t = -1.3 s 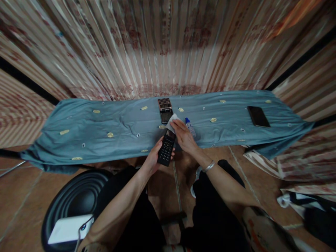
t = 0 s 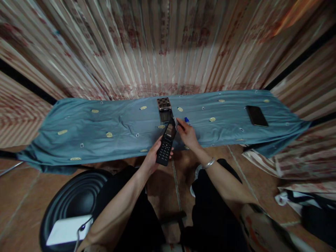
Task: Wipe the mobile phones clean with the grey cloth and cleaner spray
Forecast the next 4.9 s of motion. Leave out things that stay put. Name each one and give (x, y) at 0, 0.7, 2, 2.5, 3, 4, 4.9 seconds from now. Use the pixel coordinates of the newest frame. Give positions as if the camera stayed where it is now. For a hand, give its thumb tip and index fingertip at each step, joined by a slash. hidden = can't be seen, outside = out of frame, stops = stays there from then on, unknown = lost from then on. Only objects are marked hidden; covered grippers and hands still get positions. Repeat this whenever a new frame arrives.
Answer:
black flip phone: (167, 142) (161, 139) (157, 137) (149, 131) (150, 131) (158, 137) (151, 130)
small grey cloth: (180, 123) (160, 135) (152, 146) (151, 146) (154, 143) (156, 140) (149, 147)
left hand: (162, 140)/(165, 136) (153, 134)/(163, 132) (145, 135)/(157, 133) (138, 132)/(151, 132) (142, 131)/(151, 131) (149, 135)/(159, 132) (144, 131)/(151, 128)
right hand: (178, 126)/(174, 119) (167, 142)/(156, 134) (157, 155)/(145, 149) (158, 155)/(148, 148) (159, 149)/(151, 140) (161, 147)/(152, 136) (158, 160)/(145, 151)

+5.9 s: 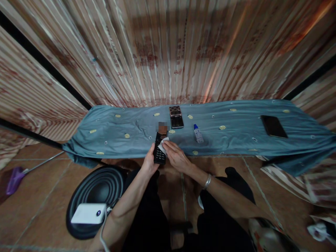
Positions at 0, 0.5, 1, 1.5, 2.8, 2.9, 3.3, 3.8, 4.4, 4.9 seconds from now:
black flip phone: (161, 143) (169, 148) (167, 154) (166, 154) (159, 149) (158, 147) (157, 146) (155, 145) (166, 149) (167, 151)
small grey cloth: (163, 145) (166, 144) (167, 145) (176, 133) (162, 146) (161, 148) (158, 157) (157, 176) (176, 139) (164, 143)
left hand: (156, 143)/(162, 143) (164, 147)/(167, 146) (165, 152)/(169, 150) (161, 153)/(167, 156) (153, 150)/(158, 149) (153, 150)/(158, 148) (152, 148)/(160, 147) (150, 146)/(160, 143) (160, 149)/(169, 148) (161, 151)/(167, 151)
right hand: (168, 152)/(160, 144) (173, 152)/(163, 143) (171, 146)/(164, 140) (176, 131)/(175, 135) (160, 146)/(162, 149) (159, 147)/(161, 151) (158, 156)/(159, 161) (158, 172)/(159, 178) (177, 140)/(174, 136) (170, 150)/(161, 144)

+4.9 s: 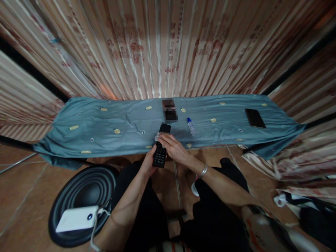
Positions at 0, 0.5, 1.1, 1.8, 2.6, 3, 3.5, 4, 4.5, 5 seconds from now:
black flip phone: (162, 146) (160, 147) (163, 148) (162, 146) (159, 146) (156, 144) (157, 144) (158, 145) (154, 145) (149, 145)
small grey cloth: (159, 138) (156, 138) (165, 129) (164, 129) (157, 139) (160, 140) (155, 141) (156, 141) (149, 152) (148, 156)
left hand: (156, 146)/(162, 146) (157, 146)/(161, 146) (161, 148)/(165, 147) (157, 145)/(164, 146) (150, 144)/(159, 144) (148, 145)/(157, 144) (150, 144)/(156, 144) (147, 142)/(157, 144) (144, 142)/(155, 146) (140, 144)/(151, 145)
right hand: (165, 145)/(156, 138) (164, 147)/(154, 140) (169, 137)/(161, 132) (169, 140)/(161, 132) (165, 148)/(155, 141) (167, 147)/(157, 142) (163, 151)/(153, 144) (165, 148)/(154, 143) (158, 161)/(146, 158) (156, 165)/(145, 160)

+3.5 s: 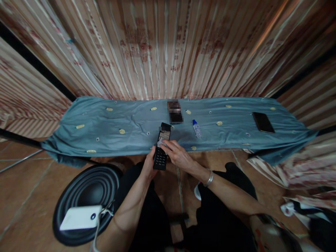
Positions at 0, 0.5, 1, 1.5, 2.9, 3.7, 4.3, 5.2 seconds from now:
black flip phone: (162, 146) (163, 147) (159, 146) (154, 147) (163, 147) (157, 143) (156, 143) (160, 144)
small grey cloth: (161, 143) (162, 143) (154, 153) (153, 158) (160, 145) (164, 149) (161, 158) (160, 153)
left hand: (155, 145)/(161, 146) (152, 143)/(163, 145) (150, 143)/(160, 147) (145, 145)/(157, 146) (158, 146)/(161, 145) (152, 145)/(158, 145) (150, 144)/(160, 141) (153, 146)/(162, 146)
right hand: (168, 153)/(158, 146) (170, 150)/(159, 144) (163, 163)/(151, 159) (161, 167)/(150, 162) (165, 152)/(157, 147) (169, 152)/(159, 146) (169, 166)/(158, 162) (168, 161)/(158, 157)

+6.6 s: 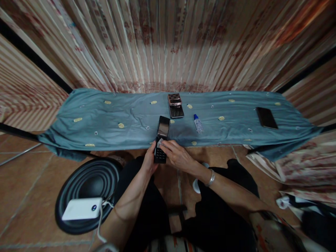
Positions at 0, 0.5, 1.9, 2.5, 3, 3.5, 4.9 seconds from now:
black flip phone: (162, 140) (163, 141) (170, 147) (168, 145) (169, 143) (167, 141) (161, 137)
small grey cloth: (160, 143) (165, 138) (181, 130) (179, 129) (176, 132) (173, 136) (168, 145)
left hand: (156, 141)/(160, 142) (158, 142)/(163, 141) (168, 146)/(171, 145) (162, 146)/(169, 144) (162, 145)/(171, 143) (161, 143)/(168, 140) (156, 139)/(162, 139)
right hand: (167, 152)/(158, 147) (171, 148)/(162, 141) (183, 128)/(177, 124) (177, 124)/(177, 127) unknown

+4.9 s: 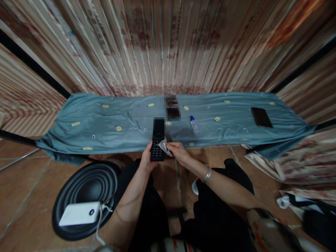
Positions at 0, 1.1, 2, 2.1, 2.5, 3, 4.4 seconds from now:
black flip phone: (158, 139) (160, 139) (170, 139) (172, 140) (174, 144) (168, 144) (163, 142)
small grey cloth: (165, 147) (164, 151) (161, 138) (164, 136) (177, 126) (177, 123) (161, 135)
left hand: (153, 141)/(159, 141) (156, 140)/(168, 138) (163, 137)/(169, 135) (168, 138)/(172, 139) (175, 142)/(173, 140) (162, 142)/(169, 143) (157, 142)/(165, 141)
right hand: (164, 143)/(165, 150) (164, 154)/(166, 155) (169, 144)/(162, 138) (170, 142)/(164, 136) (180, 128)/(175, 124) (176, 123)/(175, 124) (166, 140)/(158, 132)

